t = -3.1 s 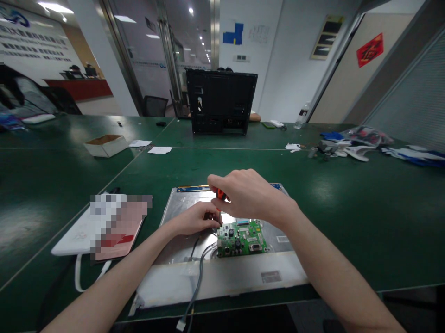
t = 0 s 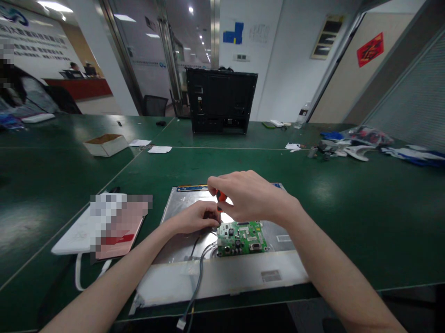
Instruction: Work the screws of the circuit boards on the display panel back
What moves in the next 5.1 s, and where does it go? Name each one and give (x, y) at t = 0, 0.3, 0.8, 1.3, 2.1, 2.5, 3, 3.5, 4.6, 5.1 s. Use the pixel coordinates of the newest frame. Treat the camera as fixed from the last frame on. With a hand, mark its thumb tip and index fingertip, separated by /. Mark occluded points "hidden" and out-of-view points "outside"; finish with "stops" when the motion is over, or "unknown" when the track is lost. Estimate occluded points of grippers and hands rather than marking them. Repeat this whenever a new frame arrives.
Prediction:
orange and black screwdriver: (220, 200) (220, 199) (221, 197) (221, 197) (223, 196) (226, 192) (235, 185) (235, 185) (242, 182) (251, 181)
left hand: (219, 225)/(219, 224) (219, 225)/(220, 225) (219, 225)/(221, 225) (218, 226)/(221, 225) (218, 225)/(221, 225) (218, 219)/(219, 220) (215, 209)/(218, 204) (214, 208)/(214, 210) (209, 207)/(213, 210) (218, 221)/(221, 226)
right hand: (220, 203)/(216, 197) (220, 201)/(217, 196) (219, 197)/(218, 193) (219, 198)/(219, 193) (219, 197)/(220, 192) (223, 193)/(223, 187) (229, 187)/(233, 180) (230, 188)/(233, 180) (238, 182)/(240, 178) (246, 181)/(250, 176)

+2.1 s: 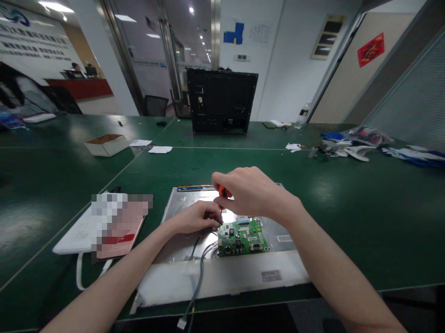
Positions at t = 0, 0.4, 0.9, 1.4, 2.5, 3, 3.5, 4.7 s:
orange and black screwdriver: (223, 196) (227, 192) (236, 185) (236, 185) (243, 182) (251, 181) (253, 189) (248, 194)
left hand: (219, 225)/(221, 225) (219, 219)/(220, 220) (215, 209)/(218, 205) (214, 208)/(214, 210) (210, 207)/(213, 210) (218, 221)/(222, 226) (221, 234)/(220, 237) (223, 255)/(226, 253)
right hand: (220, 197)/(221, 192) (224, 193)/(224, 187) (230, 187)/(233, 180) (231, 188)/(233, 180) (238, 183)/(241, 178) (247, 181)/(251, 177) (247, 193)/(250, 187) (242, 198)/(246, 192)

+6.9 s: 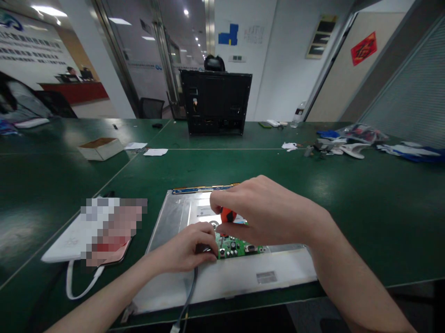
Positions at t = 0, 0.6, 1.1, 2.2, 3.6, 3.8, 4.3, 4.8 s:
orange and black screwdriver: (227, 218) (215, 232) (214, 234) (218, 237) (221, 234) (220, 233) (219, 233) (218, 228)
right hand: (223, 225)/(225, 219) (209, 238)/(214, 232) (209, 241)/(214, 234) (217, 242)/(218, 237) (216, 243)/(221, 234) (225, 243)/(221, 236) (217, 242)/(219, 235) (215, 236)/(217, 230)

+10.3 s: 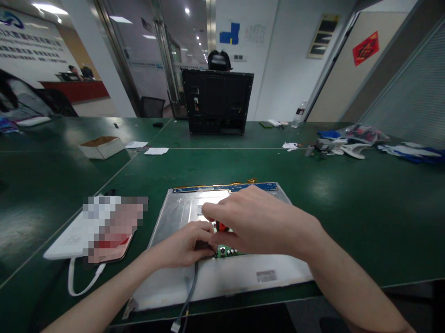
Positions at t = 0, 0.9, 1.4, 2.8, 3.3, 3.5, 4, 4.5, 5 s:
right hand: (216, 233)/(218, 228) (223, 238)/(220, 229) (221, 239)/(221, 231) (219, 235)/(217, 230) (222, 241)/(218, 232) (216, 231)/(216, 226) (225, 242)/(220, 234) (220, 243)/(219, 235) (216, 242)/(219, 236)

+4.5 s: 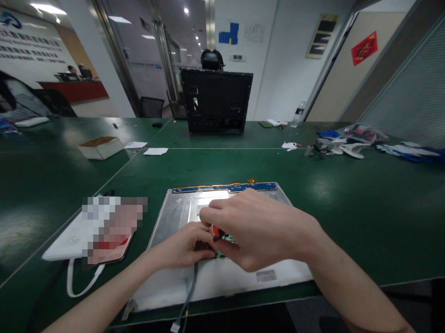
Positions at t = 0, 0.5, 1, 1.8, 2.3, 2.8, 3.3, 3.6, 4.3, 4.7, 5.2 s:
right hand: (220, 243)/(218, 235) (216, 242)/(218, 236) (214, 239)/(219, 238) (221, 245)/(219, 237) (215, 241)/(219, 235) (211, 230)/(216, 227) (216, 237)/(212, 229) (213, 236)/(213, 228) (218, 245)/(210, 232) (212, 233)/(214, 228) (214, 238)/(212, 229)

